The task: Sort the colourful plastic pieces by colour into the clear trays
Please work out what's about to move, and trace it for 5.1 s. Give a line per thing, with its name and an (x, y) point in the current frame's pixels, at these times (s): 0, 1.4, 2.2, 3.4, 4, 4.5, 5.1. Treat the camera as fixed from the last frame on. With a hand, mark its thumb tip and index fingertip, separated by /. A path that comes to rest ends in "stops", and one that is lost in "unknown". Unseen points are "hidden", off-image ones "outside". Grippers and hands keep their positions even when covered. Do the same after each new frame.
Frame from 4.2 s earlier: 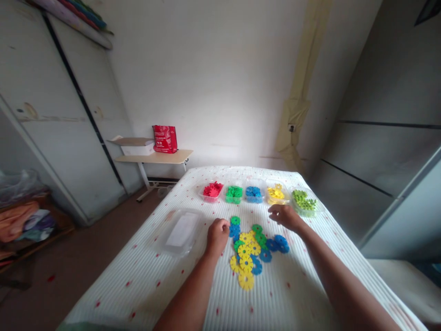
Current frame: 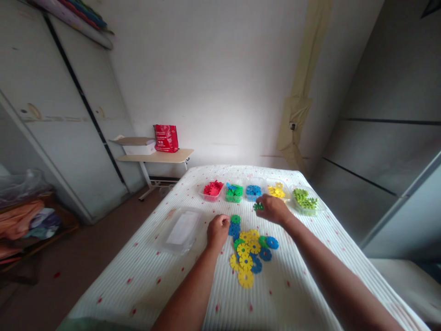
blue plastic disc: (229, 187) (229, 187) (229, 187) (228, 182) (228, 182) (246, 171) hidden
green plastic disc: (258, 207) (252, 193) stops
left hand: (226, 221)/(229, 220) (231, 235)/(233, 224) (237, 222)/(232, 219) (224, 221)/(227, 223) stops
right hand: (259, 211)/(257, 205) (278, 221)/(277, 224) (277, 217)/(274, 218) (231, 184)/(230, 183) (229, 189)/(228, 185) (247, 176)/(244, 174) (252, 197)/(247, 192)

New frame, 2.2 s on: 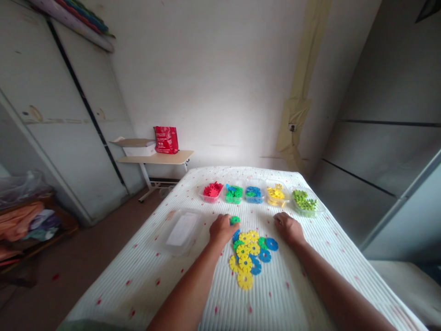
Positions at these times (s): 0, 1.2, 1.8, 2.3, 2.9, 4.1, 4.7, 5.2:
blue plastic disc: (228, 187) (228, 184) (228, 184) (246, 172) hidden hidden hidden hidden
left hand: (237, 224)/(232, 221) (224, 223)/(227, 225) (224, 223)/(227, 226) (224, 224)/(227, 224) (224, 225)/(228, 224) (223, 224)/(227, 224) (224, 224)/(228, 223) (228, 222)/(230, 220)
right hand: (276, 218)/(274, 220) (231, 186)/(230, 184) (229, 191)/(228, 187) (247, 177)/(244, 176) (252, 199)/(247, 194) (249, 180)/(246, 182) (280, 225)/(275, 226) (279, 226)/(275, 228)

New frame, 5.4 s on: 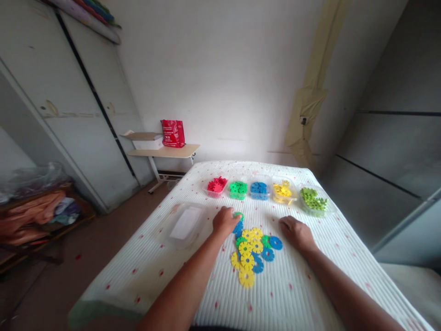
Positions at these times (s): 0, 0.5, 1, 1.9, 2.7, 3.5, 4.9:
green plastic disc: (266, 241) (266, 241) (268, 239) (260, 232) (252, 231) hidden hidden
blue plastic disc: (276, 243) (276, 243) (276, 243) (266, 232) (262, 232) (262, 232) hidden
left hand: (239, 215)/(234, 212) (240, 216)/(236, 213) (266, 244)/(271, 240) (258, 236)/(267, 224) (250, 237)/(261, 223) (231, 204)/(239, 197) (225, 217)/(230, 216)
right hand: (283, 224)/(279, 226) (283, 224)/(279, 226) (283, 223)/(280, 226) (283, 223)/(280, 226) (283, 223)/(280, 226) (283, 223)/(279, 226) (273, 254)/(271, 246)

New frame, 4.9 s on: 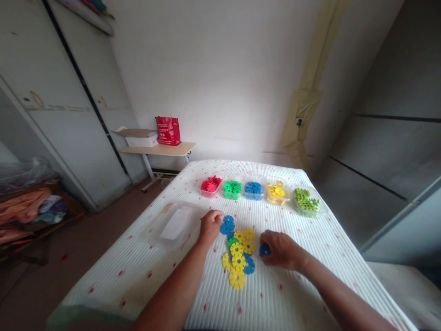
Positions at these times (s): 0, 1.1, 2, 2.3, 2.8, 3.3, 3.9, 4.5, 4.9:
green plastic disc: (232, 243) (243, 228) (254, 224) (256, 225) (256, 225) (256, 225) (256, 225) (256, 225) (260, 225)
right hand: (265, 255)/(263, 247) (245, 256)/(236, 236) (261, 248)/(255, 229) (268, 240)/(264, 225) (280, 234)/(267, 223) (276, 233)/(268, 224) (271, 241)/(269, 236) (267, 208)/(263, 203) (260, 231)/(255, 224)

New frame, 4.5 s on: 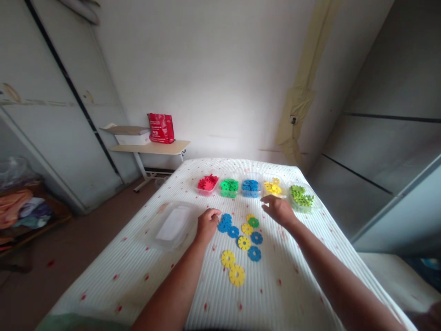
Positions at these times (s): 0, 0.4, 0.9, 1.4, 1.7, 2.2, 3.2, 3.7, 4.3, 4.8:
green plastic disc: (254, 222) (257, 223) (262, 223) (266, 223) (270, 223) stops
yellow plastic disc: (236, 276) (236, 276) (236, 276) (236, 276) (236, 276) (236, 276) (241, 261) (224, 265) (242, 244) (268, 187)
yellow plastic disc: (228, 259) (228, 259) (228, 259) (228, 259) (228, 259) (228, 259) (228, 259) (223, 265) (241, 245) (268, 187)
yellow plastic disc: (247, 229) (247, 229) (247, 229) (247, 229) (245, 227) (269, 190) hidden hidden hidden hidden
yellow plastic disc: (250, 218) (250, 218) (250, 218) (252, 220) (247, 225) (269, 190) hidden hidden hidden hidden
right hand: (264, 206)/(260, 201) (258, 228)/(252, 222) (260, 226)/(247, 214) (252, 226)/(248, 218) (246, 235)/(243, 225) (270, 194)/(270, 188) (239, 270)/(234, 253) (228, 271)/(225, 263) (242, 251)/(237, 240) (266, 190)/(264, 181)

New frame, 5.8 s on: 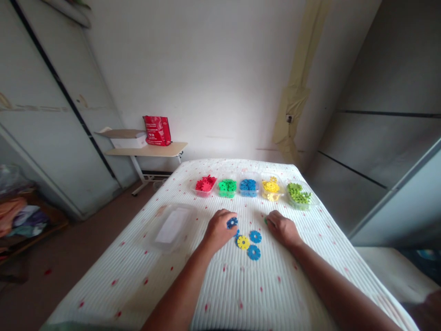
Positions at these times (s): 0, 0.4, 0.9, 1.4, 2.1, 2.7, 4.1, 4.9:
blue plastic disc: (254, 252) (254, 252) (254, 252) (254, 252) (254, 233) hidden hidden hidden
blue plastic disc: (255, 236) (260, 239) (255, 186) hidden hidden hidden hidden hidden
blue plastic disc: (232, 222) (243, 205) (256, 186) hidden hidden hidden hidden hidden
blue plastic disc: (237, 235) (237, 235) (237, 235) (237, 235) (237, 235) (233, 231) (242, 244) (242, 244)
left hand: (234, 227)/(239, 218) (256, 239)/(260, 238) (254, 193)/(257, 185) (222, 211)/(228, 209) (212, 214)/(217, 212) (211, 214)/(216, 212) (211, 214)/(216, 212) (222, 220)/(223, 215)
right hand: (269, 220)/(267, 225) (269, 220)/(268, 224) (269, 219)/(268, 224) (267, 221)/(265, 224) (252, 240)/(251, 234) (234, 234)/(235, 228) (247, 251)/(244, 242) (267, 220)/(264, 222)

